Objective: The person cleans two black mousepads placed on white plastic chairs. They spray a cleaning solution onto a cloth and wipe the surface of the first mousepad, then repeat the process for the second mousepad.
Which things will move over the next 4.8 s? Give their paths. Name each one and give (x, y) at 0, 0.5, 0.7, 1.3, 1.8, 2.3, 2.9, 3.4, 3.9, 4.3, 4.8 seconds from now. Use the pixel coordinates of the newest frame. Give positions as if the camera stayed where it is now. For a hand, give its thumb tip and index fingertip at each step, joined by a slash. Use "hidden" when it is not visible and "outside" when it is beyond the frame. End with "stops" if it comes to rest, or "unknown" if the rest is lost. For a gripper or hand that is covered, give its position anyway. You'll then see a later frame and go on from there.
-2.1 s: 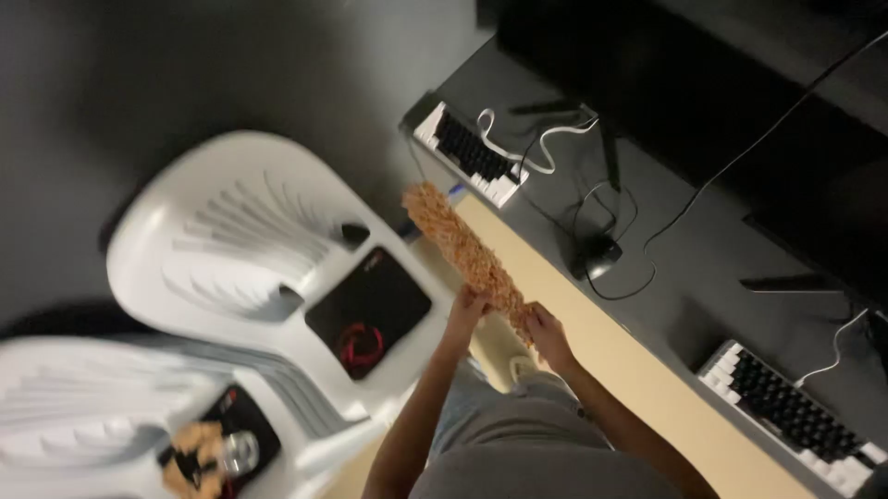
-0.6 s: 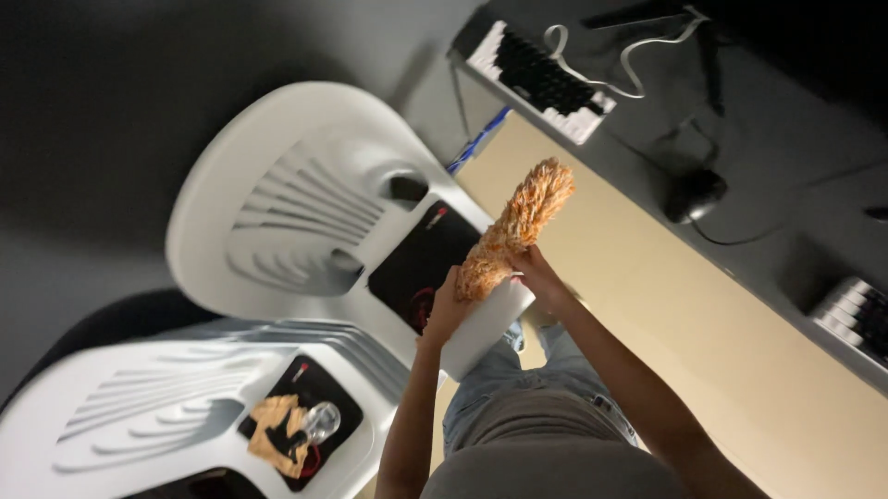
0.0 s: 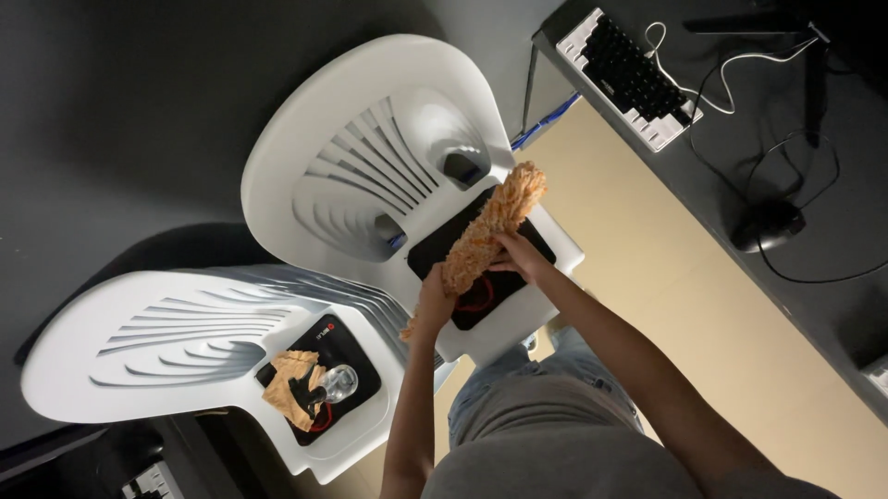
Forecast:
orange fluffy duster: (480, 244) (481, 246) (482, 247) (468, 235) (455, 229) (453, 226) (448, 227) (411, 222) stops
left hand: (452, 286)/(448, 264) (447, 288)/(443, 261) (452, 287)/(446, 260) (453, 283)/(438, 252) (451, 278)/(434, 257) (448, 279)/(430, 255) (450, 282)/(427, 259) (488, 283)/(472, 254) (518, 324)/(510, 304) (433, 366)/(426, 352) (340, 400)/(332, 390)
right hand: (494, 233)/(490, 231) (496, 232)/(492, 234) (498, 233)/(494, 233) (496, 234)/(492, 226) (487, 238)/(479, 224) (485, 254)/(476, 245) (495, 259)/(488, 252) (513, 258)/(505, 248) (538, 307)/(526, 296) (464, 340)/(452, 330) (361, 371)/(347, 326)

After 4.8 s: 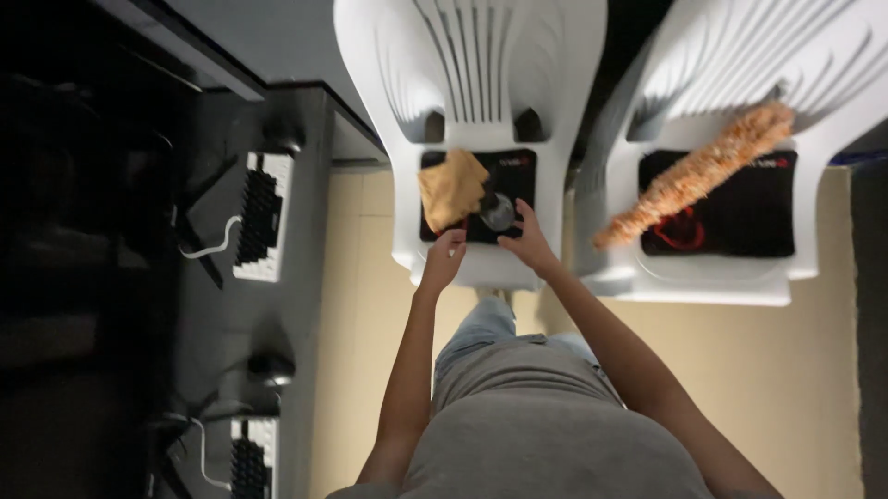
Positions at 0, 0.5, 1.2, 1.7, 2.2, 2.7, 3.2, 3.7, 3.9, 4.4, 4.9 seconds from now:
tan cleaning cloth: (451, 189) (449, 180) (457, 180) (494, 199) (521, 216) (554, 236) (582, 248) (597, 219) (614, 194) (638, 176) (639, 167)
clear spray bottle with black trigger: (495, 209) (485, 189) (497, 207) (523, 205) (554, 202) (599, 219) (638, 240) (651, 255) (643, 263) (665, 255) (665, 254)
left hand: (464, 244)/(463, 232) (462, 231)/(460, 207) (465, 203)/(461, 194) (494, 179)/(493, 176) (537, 191)/(535, 191) (578, 214)/(574, 205) (598, 237)/(597, 224) (607, 168)/(603, 165) (615, 154)/(610, 150) (660, 113)/(656, 108) (669, 110)/(666, 102)
right hand: (499, 240)/(519, 200) (480, 201)/(504, 173) (492, 222)/(506, 188) (514, 214)/(534, 183) (542, 203)/(560, 181) (579, 218)/(601, 197) (615, 230)/(639, 200) (624, 239)/(642, 214) (619, 253)/(627, 223) (635, 239)/(650, 206) (638, 237)/(646, 205)

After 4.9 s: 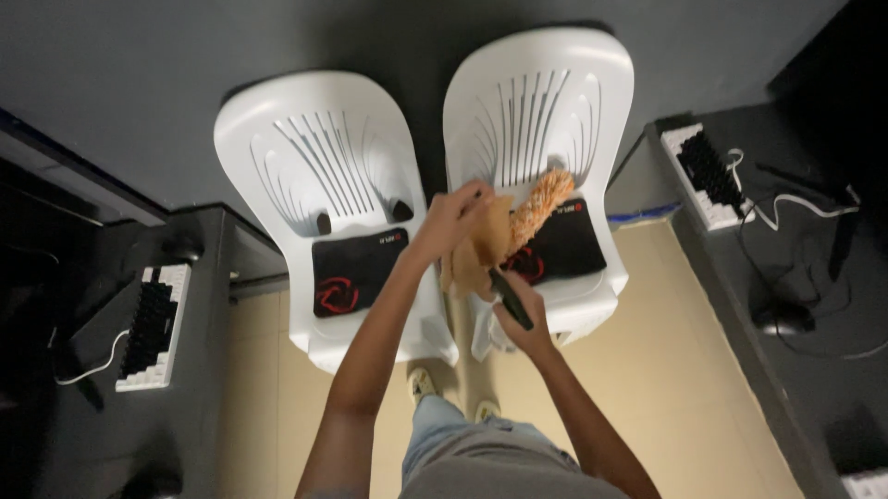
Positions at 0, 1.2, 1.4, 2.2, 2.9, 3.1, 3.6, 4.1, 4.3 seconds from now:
tan cleaning cloth: (477, 247) (479, 222) (487, 213) (511, 235) (530, 243) (544, 243) (531, 250) (554, 236) (548, 227)
clear spray bottle with black trigger: (508, 310) (515, 330) (511, 326) (530, 286) (583, 273) (611, 282) (588, 322) (570, 319) (566, 318)
left hand: (486, 202)/(484, 196) (473, 159)/(471, 163) (475, 151)/(477, 159) (528, 195)/(527, 197) (505, 251)/(512, 235) (495, 225)/(486, 227) (544, 201)/(544, 210) (558, 186)/(550, 199) (557, 175)/(553, 185)
right hand: (500, 304)/(497, 276) (510, 315)/(507, 303) (509, 320)/(500, 297) (524, 273)/(520, 240) (590, 254)/(584, 229) (622, 261)/(621, 236) (580, 307)/(586, 269) (568, 307)/(563, 291) (561, 306)/(559, 284)

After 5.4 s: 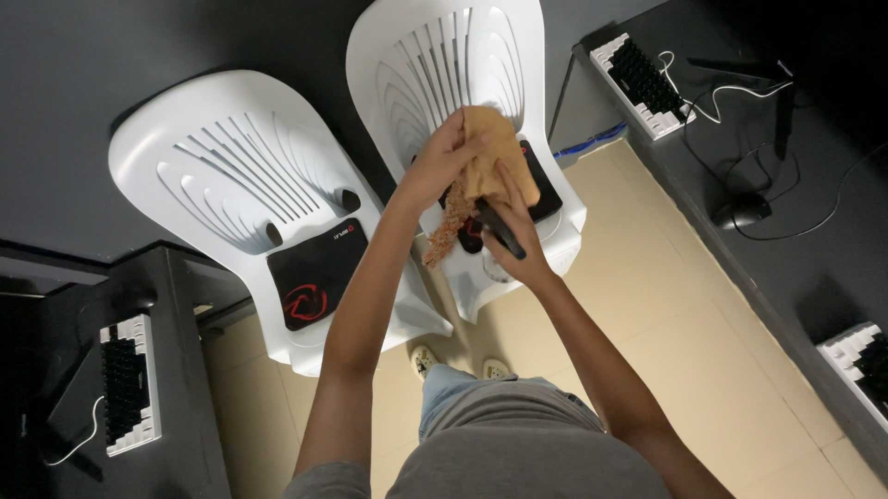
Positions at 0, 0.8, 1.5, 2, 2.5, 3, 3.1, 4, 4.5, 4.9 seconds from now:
tan cleaning cloth: (494, 159) (494, 215) (467, 200) (475, 178) (472, 188) (476, 184) (474, 183) (471, 184) stops
clear spray bottle with black trigger: (499, 245) (530, 228) (528, 249) (521, 249) (518, 266) (524, 263) (522, 265) (518, 258) (518, 260) (516, 268)
left hand: (487, 138)/(489, 116) (500, 198)/(497, 162) (474, 147)/(480, 147) (469, 129)/(475, 130) (480, 150)/(451, 143) (464, 139)/(464, 124) (458, 135)/(457, 129) (464, 158)/(471, 134) (450, 153)/(473, 128) (436, 162)/(468, 135)
right hand: (489, 232)/(479, 203) (517, 210)/(511, 170) (512, 238)/(506, 216) (516, 236)/(507, 213) (510, 250)/(503, 235) (514, 249)/(507, 237) (512, 250)/(505, 239) (509, 243)/(501, 224) (508, 242)/(510, 220) (506, 252)/(500, 231)

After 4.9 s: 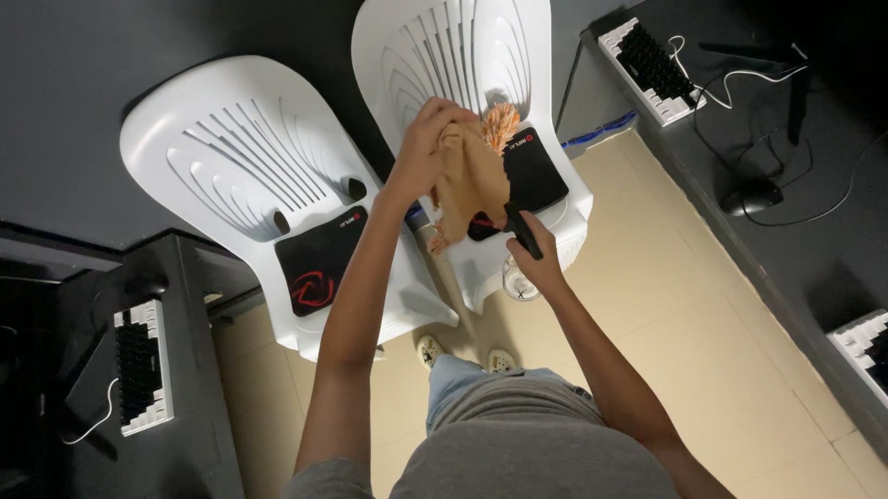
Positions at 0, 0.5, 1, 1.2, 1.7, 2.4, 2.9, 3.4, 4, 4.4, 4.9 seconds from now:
tan cleaning cloth: (469, 177) (471, 163) (455, 158) (442, 166) (435, 165) (444, 198) (463, 178) (483, 195) (473, 203) (475, 202) (473, 173)
clear spray bottle with black trigger: (522, 258) (516, 260) (508, 266) (504, 272) (480, 237) (477, 220) (487, 217) (527, 218) (542, 247) (521, 257) (520, 264)
left hand: (438, 151)/(470, 123) (444, 161)/(478, 98) (464, 145)/(448, 80) (453, 134)/(426, 76) (450, 152)/(424, 89) (435, 167)/(416, 137) (469, 206)/(461, 192) (460, 211)/(457, 201) (469, 144)/(465, 157) (480, 146)/(457, 171) (468, 117)/(467, 141)
right hand: (511, 242)/(505, 220) (506, 244)/(502, 229) (499, 252)/(489, 238) (490, 257)/(485, 248) (470, 224)/(466, 183) (473, 187)/(467, 173) (488, 174)/(481, 159) (541, 168)/(534, 152) (522, 229)/(523, 200) (508, 244)/(505, 231) (518, 251)/(509, 233)

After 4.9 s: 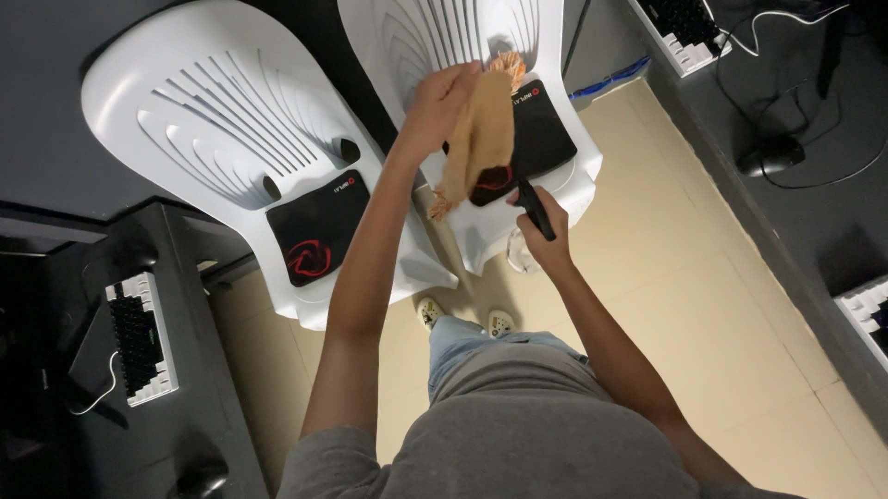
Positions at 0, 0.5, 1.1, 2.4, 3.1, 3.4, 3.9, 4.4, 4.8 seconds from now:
tan cleaning cloth: (481, 132) (486, 132) (490, 122) (476, 186) (428, 202) (337, 274) (274, 446) outside outside
clear spray bottle with black trigger: (527, 231) (530, 237) (523, 220) (550, 222) (499, 263) (421, 304) (291, 411) outside outside
left hand: (478, 67)/(476, 94) (487, 70)/(472, 90) (485, 92)/(475, 84) (474, 152)/(479, 141) (400, 174)/(411, 166) (295, 268)/(315, 257) (237, 458)/(250, 435) outside outside
right hand: (526, 218)/(517, 198) (523, 221)/(512, 207) (511, 204)/(502, 169) (534, 209)/(533, 172) (485, 252)/(477, 243) (409, 297)/(392, 289) (293, 419)/(262, 407) outside/(210, 486) outside

